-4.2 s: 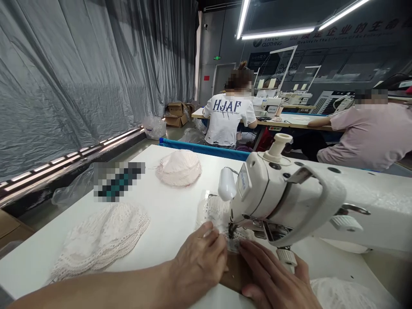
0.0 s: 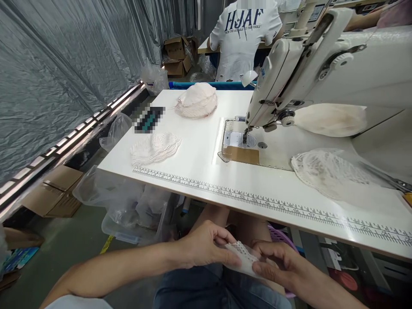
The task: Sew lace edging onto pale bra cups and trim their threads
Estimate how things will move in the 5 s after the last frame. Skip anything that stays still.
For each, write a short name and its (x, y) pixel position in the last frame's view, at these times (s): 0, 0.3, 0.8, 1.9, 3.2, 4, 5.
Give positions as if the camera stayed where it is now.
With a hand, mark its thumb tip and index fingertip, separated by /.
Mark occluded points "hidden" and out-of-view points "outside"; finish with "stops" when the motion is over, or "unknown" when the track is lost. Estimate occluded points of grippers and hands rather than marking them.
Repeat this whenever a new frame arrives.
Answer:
pale bra cup with lace edging: (243, 258) (238, 258) (240, 258) (236, 256) (240, 251) (236, 250) (238, 255)
left hand: (248, 270)/(243, 256) (245, 257)/(237, 255) (246, 253)/(234, 254) (248, 255)/(241, 257) (243, 248)/(237, 247) (239, 247)/(233, 245) (242, 253)/(235, 249)
right hand: (250, 269)/(259, 277) (250, 268)/(260, 276) (254, 267)/(256, 275) (243, 258)/(253, 269) (246, 248)/(248, 241) (243, 243)/(245, 249) (242, 243)/(241, 243)

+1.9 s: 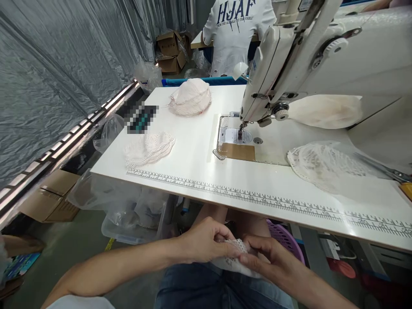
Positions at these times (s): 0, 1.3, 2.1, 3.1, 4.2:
pale bra cup with lace edging: (233, 256) (237, 250) (233, 249) (235, 254) (215, 179)
left hand: (245, 254)/(238, 255) (240, 247)/(235, 246) (236, 246)/(231, 244) (239, 252)/(232, 248) (237, 154)/(233, 159)
right hand: (240, 258)/(251, 268) (243, 247)/(245, 239) (240, 242)/(242, 247) (239, 242)/(238, 241) (240, 169)/(256, 182)

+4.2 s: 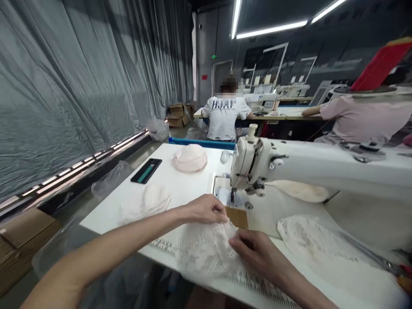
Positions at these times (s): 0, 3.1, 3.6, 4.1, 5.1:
pale bra cup with lace edging: (207, 251) (218, 188) (220, 186) (219, 203) (216, 199)
left hand: (228, 223)/(225, 227) (230, 202)/(228, 209) (228, 195)/(227, 200) (241, 229)/(229, 214) (229, 212)/(227, 215)

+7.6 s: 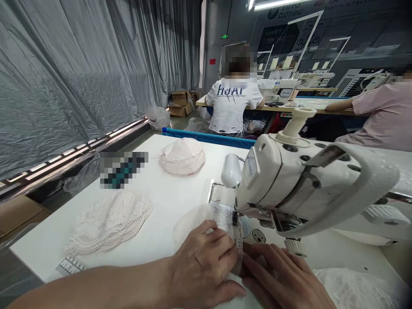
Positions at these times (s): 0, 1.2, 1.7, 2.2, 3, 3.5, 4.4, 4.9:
pale bra cup with lace edging: (209, 225) (209, 211) (209, 213) (211, 207) (198, 269) hidden hidden hidden
left hand: (252, 297)/(239, 258) (241, 263)/(241, 240) (247, 273)/(240, 254) (242, 267)/(238, 242) (214, 230)/(211, 230) unknown
right hand: (254, 273)/(239, 256) (244, 268)/(241, 235) (250, 277)/(244, 245) (248, 272)/(244, 241) (233, 280)/(231, 240) unknown

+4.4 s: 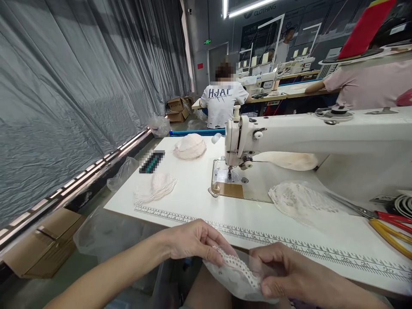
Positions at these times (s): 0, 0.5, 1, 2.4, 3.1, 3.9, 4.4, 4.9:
pale bra cup with lace edging: (237, 273) (231, 207) (211, 209) (214, 211) (213, 214) (210, 190) (206, 184) (208, 183)
left hand: (228, 264)/(233, 255) (208, 200)/(218, 200) (213, 201)/(217, 202) (229, 192)/(221, 193) (228, 194)/(220, 195) (226, 184)/(217, 175) (226, 179)/(228, 184) (229, 188)/(228, 187)
right hand: (260, 294)/(264, 293) (253, 215)/(257, 223) (250, 197)/(247, 201) (233, 195)/(232, 193) (237, 197)/(236, 194) (241, 192)/(228, 186) (237, 195)/(228, 187) (246, 196)/(234, 195)

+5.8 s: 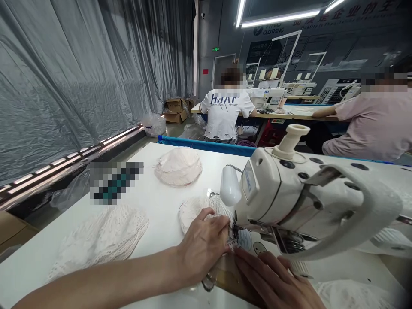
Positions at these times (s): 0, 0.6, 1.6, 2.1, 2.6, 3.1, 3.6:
pale bra cup with lace edging: (203, 216) (205, 218) (211, 208) (214, 237) (218, 285) outside hidden
white lace piece: (351, 296) (351, 296) (351, 296) (337, 300) outside (242, 298) outside
left hand: (233, 239)/(228, 235) (231, 247)/(230, 259) (229, 242)/(239, 236) unknown
right hand: (259, 289)/(238, 259) (260, 305)/(240, 268) (251, 276)/(239, 257) outside unknown

